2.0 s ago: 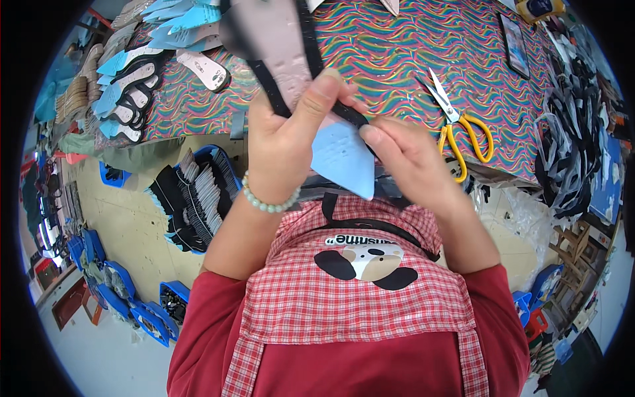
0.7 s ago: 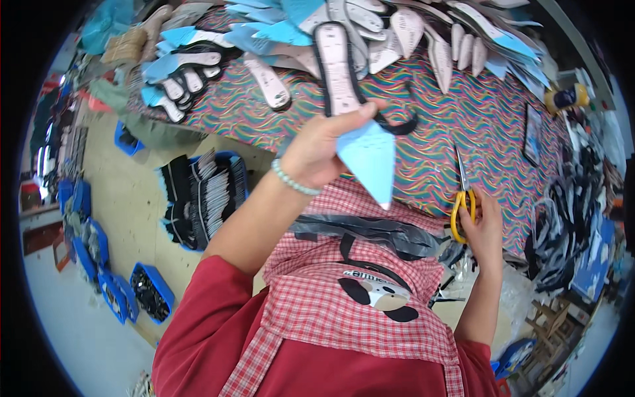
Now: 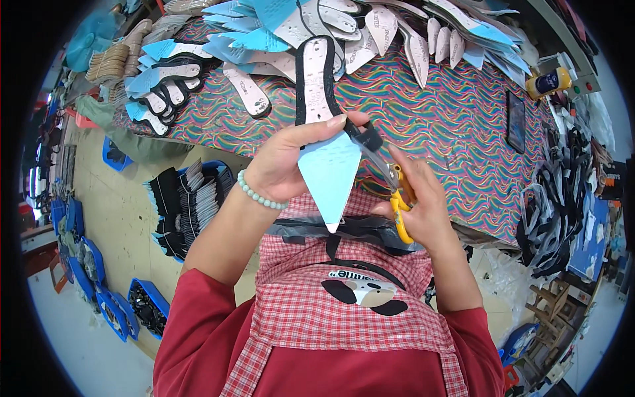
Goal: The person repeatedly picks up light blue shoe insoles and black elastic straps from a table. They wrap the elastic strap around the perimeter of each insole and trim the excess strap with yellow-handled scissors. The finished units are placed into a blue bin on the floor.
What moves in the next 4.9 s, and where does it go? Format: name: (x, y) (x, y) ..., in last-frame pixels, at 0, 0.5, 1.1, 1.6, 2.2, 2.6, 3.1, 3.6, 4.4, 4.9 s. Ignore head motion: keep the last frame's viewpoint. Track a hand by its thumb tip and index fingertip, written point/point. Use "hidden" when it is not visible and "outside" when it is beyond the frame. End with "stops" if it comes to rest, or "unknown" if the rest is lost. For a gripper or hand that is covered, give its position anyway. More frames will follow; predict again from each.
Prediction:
pink and blue insole: (319, 117) (362, 140) (346, 159) (356, 152) (164, 58) (159, 61) stops
yellow-handled scissors: (394, 186) (451, 170) (448, 180) stops
black elastic strap: (357, 132) (398, 165) (393, 145) (393, 145) (384, 151) hidden hidden hidden hidden hidden
long black elastic strap: hidden hidden hidden hidden hidden (341, 230) (284, 236) (323, 236) (515, 299) (415, 136)
clear plastic backing strip: hidden hidden hidden hidden hidden (341, 228) (318, 248) (351, 240) (431, 272) (422, 272)
left hand: (334, 115)/(362, 118) (384, 154)/(391, 151) (343, 97)/(381, 71) (360, 97)/(391, 73) (185, 82)/(186, 64) (269, 235)/(270, 220) (253, 220)/(281, 200) (298, 199)/(328, 167) (389, 266)/(390, 257) unknown
right hand: (374, 216)/(395, 149) (417, 180)/(415, 174) (374, 197)/(379, 192) (363, 189)/(357, 201) (392, 177)/(393, 169) (412, 258)/(414, 248) (353, 257)/(346, 247) (366, 254)/(367, 225) unknown

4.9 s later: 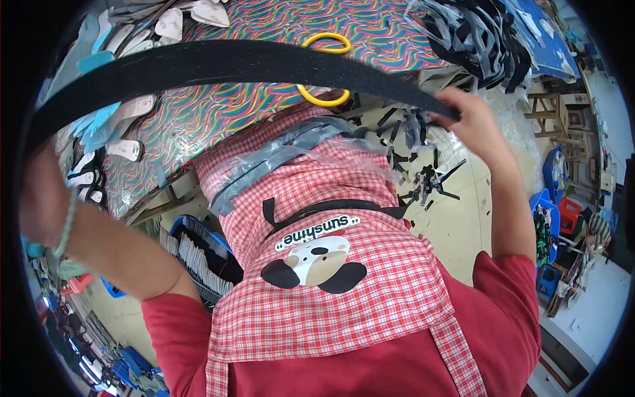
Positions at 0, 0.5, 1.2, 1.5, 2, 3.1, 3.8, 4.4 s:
yellow-handled scissors: (316, 71) (316, 71) (316, 71) (316, 71) (316, 71) (381, 146) (391, 156) (309, 36)
long black elastic strap: (238, 62) (376, 184) (252, 248) (251, 156) (230, 143) (303, 155) (335, 162) (299, 149)
clear plastic backing strip: (362, 159) (426, 145) (458, 148) hidden hidden hidden hidden hidden
right hand: (439, 117)/(438, 100) (551, 160)/(555, 154) (503, 165)/(504, 146) (261, 39)/(225, 60) (224, 40)/(202, 49) (375, 160)/(371, 135) (383, 165)/(384, 140) outside

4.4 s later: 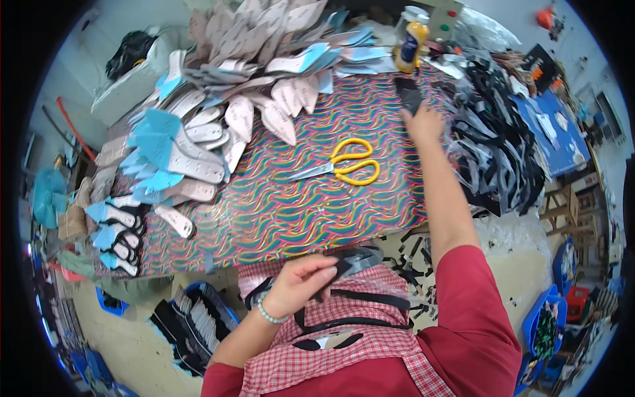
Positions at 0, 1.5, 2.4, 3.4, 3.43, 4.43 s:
pink and blue insole: hidden (246, 85) (239, 196) (219, 234) (215, 236) (264, 259)
pink and blue insole: hidden (258, 87) (247, 180) (236, 200) stops
long black elastic strap: (342, 290) (308, 276) (252, 300) (282, 295) (290, 291) (294, 270)
left hand: (330, 271)/(336, 261) (206, 55)/(218, 45) (229, 187)/(231, 161) (236, 229)/(242, 211) (226, 228)/(232, 210) (269, 252)/(264, 236)
right hand: (403, 111)/(431, 100) (345, 179)/(339, 168) (276, 226)/(251, 220) (278, 212)/(267, 205) (267, 210)/(257, 202) (282, 248)/(287, 239)

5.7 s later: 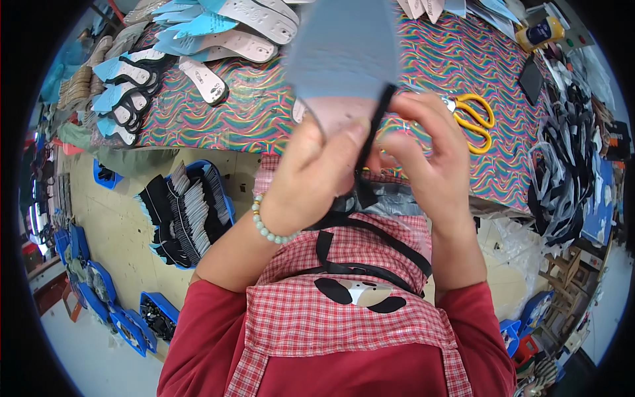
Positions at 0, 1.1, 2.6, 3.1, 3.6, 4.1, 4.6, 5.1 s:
pink and blue insole: (342, 104) (238, 109) (328, 165) (318, 159) (318, 151) (299, 142) (286, 125) (286, 111)
yellow-handled scissors: (457, 111) (457, 111) (457, 111) (457, 111) (457, 111) (457, 111) (457, 111) (455, 141)
long black elastic strap: (362, 189) (369, 169) (387, 176) (378, 173) (368, 178) (349, 187) (322, 197) (343, 119)
left hand: (355, 122)/(375, 118) (224, 69)/(265, 95) (353, 161)/(357, 111) (312, 130)/(341, 117) (341, 116)/(355, 109) (336, 137)/(343, 152) (296, 166)/(309, 155) (300, 105)/(324, 102)
right hand: (374, 140)/(381, 129) (335, 189)/(356, 147) (350, 162)/(364, 152) (339, 165)/(357, 158) (354, 181)/(365, 171) (347, 183)/(347, 194) (328, 209)/(324, 182) (462, 158)/(471, 126)

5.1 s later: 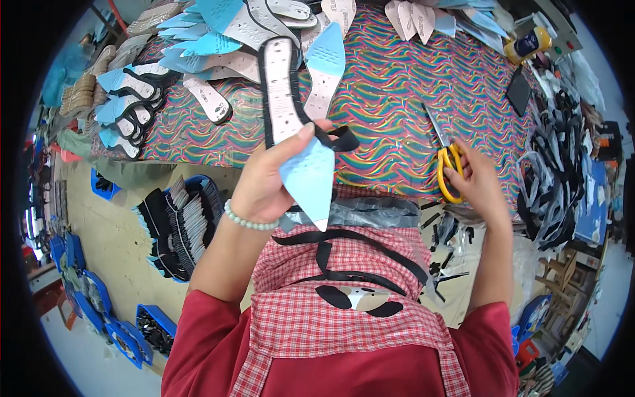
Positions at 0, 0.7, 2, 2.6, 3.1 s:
pink and blue insole: (292, 134) (309, 122) (389, 199) (362, 194) (135, 71)
yellow-handled scissors: (446, 157) (430, 174) (456, 133) stops
long black elastic strap: (342, 141) (353, 136) (353, 136) (353, 136) (344, 177)
left hand: (305, 129)/(326, 126) (328, 127)/(347, 126) (364, 121)/(402, 128) (312, 178)/(333, 140) (168, 78)/(160, 62)
right hand: (452, 173)/(461, 142) (419, 185)/(441, 148) (388, 184)/(353, 217) (382, 200)/(374, 177) (357, 85)/(380, 73)

